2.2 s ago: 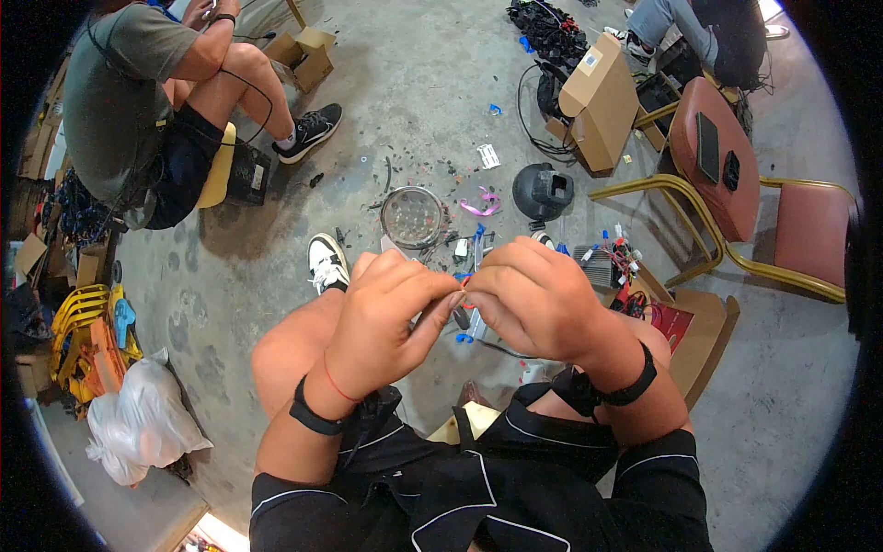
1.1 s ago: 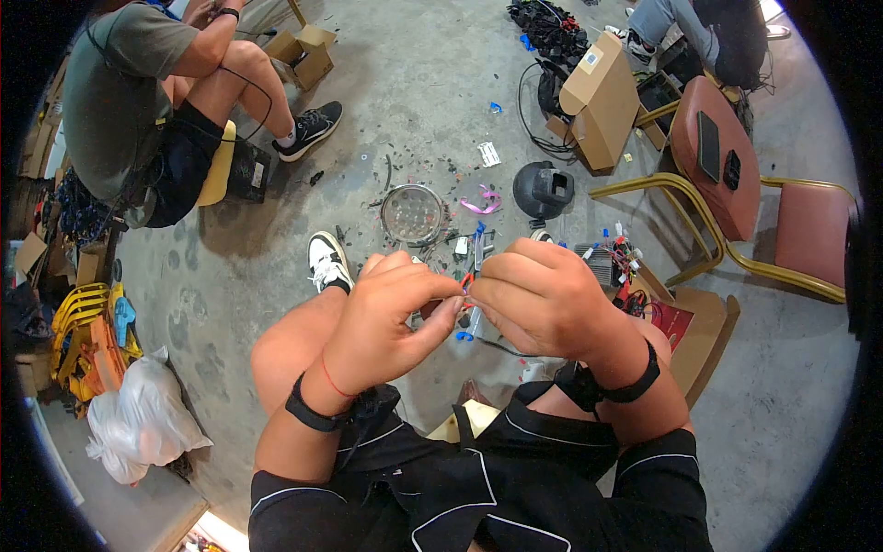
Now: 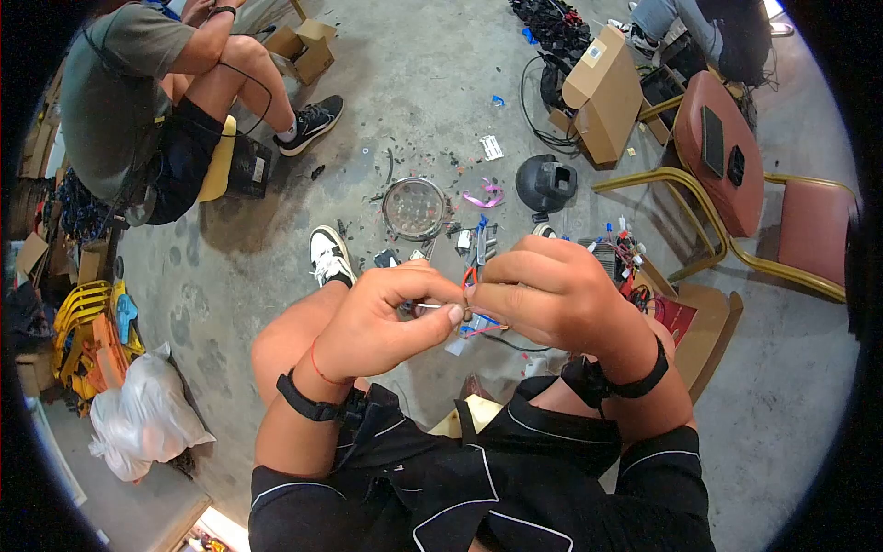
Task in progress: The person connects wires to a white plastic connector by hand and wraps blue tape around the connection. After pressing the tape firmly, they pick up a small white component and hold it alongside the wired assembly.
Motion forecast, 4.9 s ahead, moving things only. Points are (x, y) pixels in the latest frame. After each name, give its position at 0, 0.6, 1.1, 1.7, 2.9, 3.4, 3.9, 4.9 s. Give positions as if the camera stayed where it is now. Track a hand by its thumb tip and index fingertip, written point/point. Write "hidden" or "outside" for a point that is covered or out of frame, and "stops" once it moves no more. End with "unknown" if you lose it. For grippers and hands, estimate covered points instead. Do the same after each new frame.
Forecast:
colored wire assembly with white connector: (465, 313) (463, 281) (459, 317) (462, 319) (459, 314) (458, 305) (449, 279) (462, 309)
right hand: (497, 312)/(484, 295) (475, 280)/(478, 287) (487, 312)/(474, 294) (492, 329)/(494, 315) (488, 318)/(475, 302) (480, 311)/(479, 299) (471, 293)/(469, 294) (469, 313)/(475, 307)

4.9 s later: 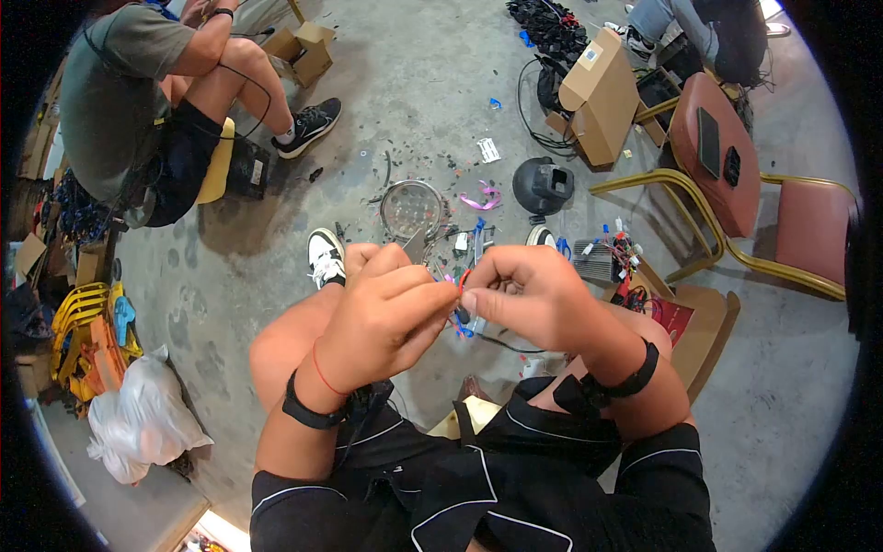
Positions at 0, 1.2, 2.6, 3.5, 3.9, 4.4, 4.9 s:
colored wire assembly with white connector: (458, 297) (458, 275) (451, 270) (456, 279) (455, 267) (449, 272) (442, 243)
left hand: (442, 309)/(450, 294) (447, 289)/(453, 270) (436, 294)/(453, 277) (442, 293)/(449, 276) (438, 283)/(448, 270) (432, 256)/(427, 251) (444, 265)/(432, 231)
right hand: (465, 300)/(471, 295) (474, 282)/(472, 270) (465, 279)/(468, 284) (467, 280)/(472, 276) (471, 267)/(472, 276) (460, 295)/(466, 268) (479, 255)/(483, 241)

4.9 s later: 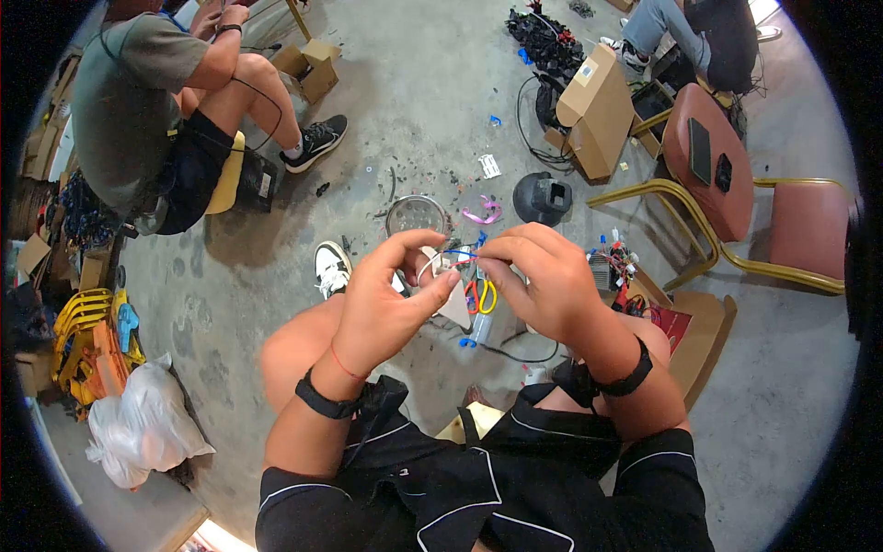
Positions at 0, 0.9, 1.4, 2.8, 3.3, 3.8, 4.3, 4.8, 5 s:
colored wire assembly with white connector: (453, 257) (462, 323) (457, 319) (450, 323) (451, 325) (452, 325) stops
left hand: (454, 277)/(443, 247) (468, 326)/(460, 314) (462, 326)/(463, 319) (459, 326)/(458, 319) (458, 328)/(457, 321) stops
right hand: (486, 268)/(489, 255) (489, 326)/(489, 314) (478, 323)/(481, 314) (480, 334)/(477, 317) (481, 334)/(475, 318) (484, 338)/(477, 319) (478, 332)/(477, 319) (485, 329)/(485, 315) (481, 335)/(481, 319)

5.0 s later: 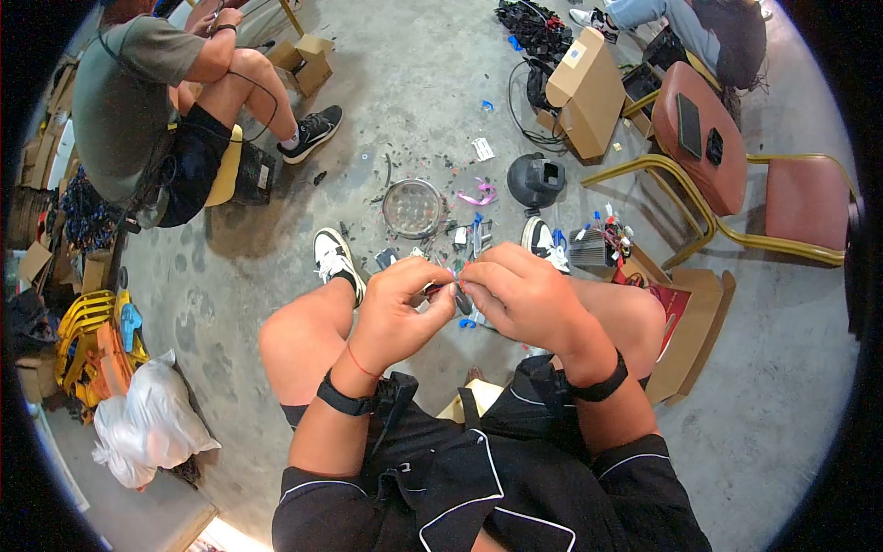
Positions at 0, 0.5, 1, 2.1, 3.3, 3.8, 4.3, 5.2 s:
right hand: (471, 292)/(470, 275) (480, 309)/(475, 291) (472, 302)/(474, 291) (475, 307)/(474, 295) (465, 307)/(463, 300) (467, 305)/(466, 291) (470, 303)/(467, 298) (459, 299)/(460, 285)

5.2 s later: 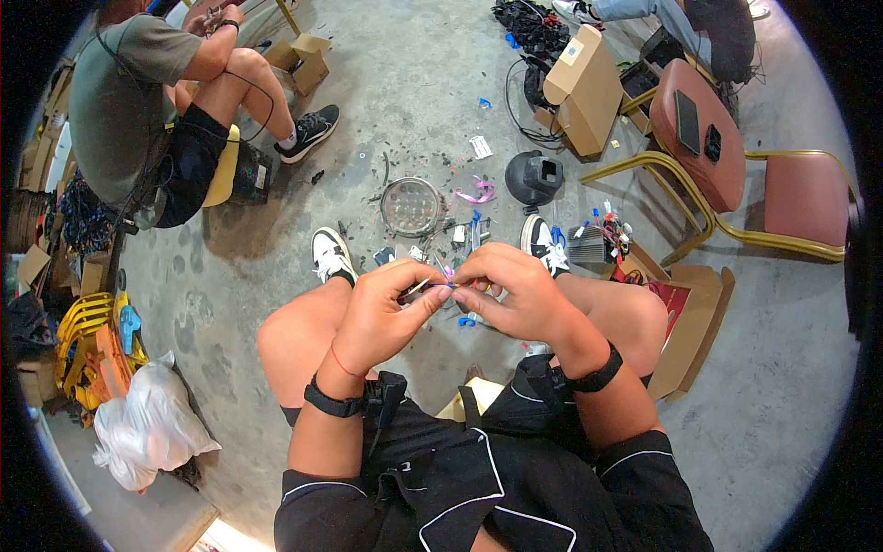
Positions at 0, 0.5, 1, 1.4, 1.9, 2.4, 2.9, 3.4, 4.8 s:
colored wire assembly with white connector: (444, 286) (447, 287) (448, 287) (447, 262) (446, 234) (451, 239) (456, 256) (457, 267) (471, 273)
left hand: (448, 294)/(440, 288) (448, 296)/(441, 287) (448, 299)/(449, 275) (438, 263)/(439, 251) (430, 238)/(444, 233) (444, 248)/(447, 238) (453, 264)/(448, 253) (457, 264)/(450, 248) (466, 278)/(468, 261)
right hand: (458, 296)/(460, 282) (459, 295)/(461, 286) (471, 290)/(471, 284) (494, 262)/(490, 232) (455, 287)/(456, 244) (460, 267)/(466, 247) (468, 273)/(478, 259) (466, 283)/(480, 272) (478, 280)/(494, 271)

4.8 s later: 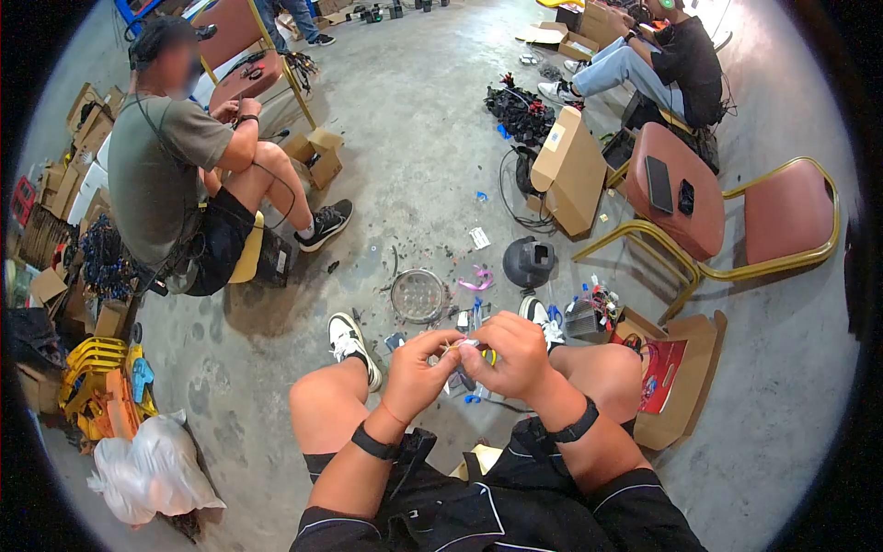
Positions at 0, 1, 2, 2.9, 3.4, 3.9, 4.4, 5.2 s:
left hand: (457, 351)/(458, 337) (461, 353)/(460, 339) (461, 348)/(461, 336) (464, 347)/(465, 338) (466, 350)/(466, 336) (463, 354)/(466, 341) (463, 354)/(465, 343) (461, 356)/(461, 319)
right hand: (462, 348)/(475, 342) (465, 352)/(480, 348) (464, 343)/(480, 341) (473, 332)/(485, 336) (476, 327)/(488, 333) (484, 320)/(495, 331) (481, 323)/(493, 332) (466, 340)/(475, 336)

